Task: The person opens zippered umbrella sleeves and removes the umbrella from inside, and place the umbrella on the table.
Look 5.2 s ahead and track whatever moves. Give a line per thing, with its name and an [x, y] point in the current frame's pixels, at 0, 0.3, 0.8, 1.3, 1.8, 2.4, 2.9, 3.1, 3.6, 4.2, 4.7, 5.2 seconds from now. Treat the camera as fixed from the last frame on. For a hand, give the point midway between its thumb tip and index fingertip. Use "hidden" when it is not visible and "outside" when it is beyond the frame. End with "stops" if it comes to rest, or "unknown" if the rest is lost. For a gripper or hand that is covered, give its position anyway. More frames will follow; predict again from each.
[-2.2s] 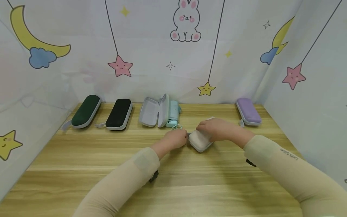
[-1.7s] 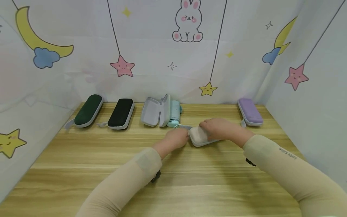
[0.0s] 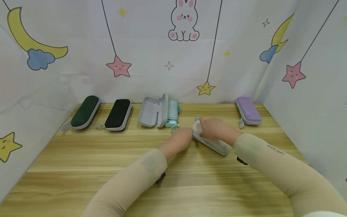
left hand: [186, 137] [187, 137] [192, 139] [194, 143] [197, 148] [195, 148] [194, 150] [195, 152] [201, 154] [193, 150] [192, 144] [195, 137]
right hand: [197, 126] [197, 125] [198, 123] [200, 120] [201, 117] [199, 128] [205, 137] [204, 137] [203, 136] [203, 145] [205, 153] [202, 150]

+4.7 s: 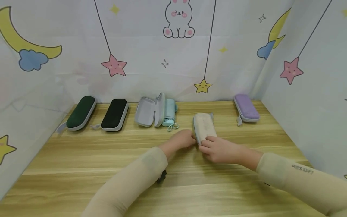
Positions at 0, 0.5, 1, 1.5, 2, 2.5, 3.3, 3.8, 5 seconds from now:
left hand: [190, 143] [192, 136] [193, 136] [192, 132] [189, 132] [190, 130] [190, 129] [189, 131] [188, 133]
right hand: [202, 152] [199, 149] [200, 150] [205, 153] [207, 152] [214, 150] [218, 143] [216, 138] [211, 130]

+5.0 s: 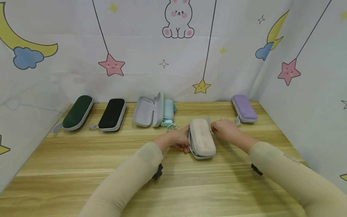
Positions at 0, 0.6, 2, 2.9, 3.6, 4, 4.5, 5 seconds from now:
beige zippered umbrella case: [202, 139] [202, 139] [203, 139] [210, 140] [208, 139] [208, 140] [209, 139] [206, 137]
beige folded umbrella: hidden hidden [201, 140] [201, 140] [201, 140] [201, 140] [204, 138] [212, 126]
left hand: [186, 134] [186, 134] [186, 134] [186, 135] [187, 144] [187, 144] [187, 143] [184, 138]
right hand: [210, 130] [208, 128] [198, 145] [203, 135] [194, 134] [193, 135] [198, 131] [209, 119]

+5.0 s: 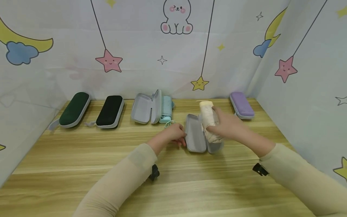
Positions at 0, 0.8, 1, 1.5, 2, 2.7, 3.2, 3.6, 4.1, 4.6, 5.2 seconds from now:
beige zippered umbrella case: [204, 133] [198, 129] [198, 129] [198, 128] [199, 128] [198, 116] [198, 110] stops
beige folded umbrella: [210, 122] [225, 127] [222, 128] [220, 129] [218, 129] [214, 118] [215, 111] stops
left hand: [183, 135] [178, 131] [178, 130] [179, 129] [183, 141] [185, 128] [187, 121] [187, 120] [187, 118] [193, 123] [200, 130]
right hand: [207, 116] [220, 121] [216, 123] [214, 125] [216, 135] [212, 123] [211, 116] [211, 113] [221, 112] [235, 111] [235, 116]

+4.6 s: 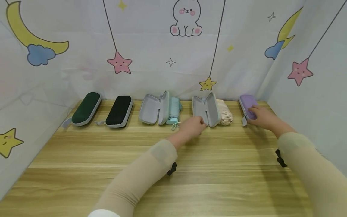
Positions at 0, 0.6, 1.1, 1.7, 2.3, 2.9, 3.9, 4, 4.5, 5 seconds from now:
purple zippered umbrella case: [252, 109] [251, 113] [250, 120] [247, 128] [243, 134] [238, 138] [224, 147] [222, 147] [218, 147] [214, 147]
left hand: [201, 125] [208, 133] [209, 138] [220, 146] [225, 151] [217, 146] [200, 146] [199, 146] [193, 146] [185, 149]
right hand: [244, 115] [244, 119] [243, 126] [237, 134] [232, 140] [226, 145] [216, 148] [219, 145] [225, 136] [222, 137]

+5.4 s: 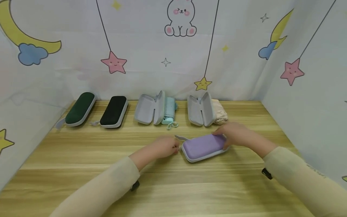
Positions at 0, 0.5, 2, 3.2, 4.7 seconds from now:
purple zippered umbrella case: [205, 148] [202, 148] [196, 149] [188, 147] [184, 145]
left hand: [174, 150] [170, 153] [169, 147] [169, 150] [165, 163]
right hand: [214, 141] [210, 145] [201, 154] [187, 155] [180, 152]

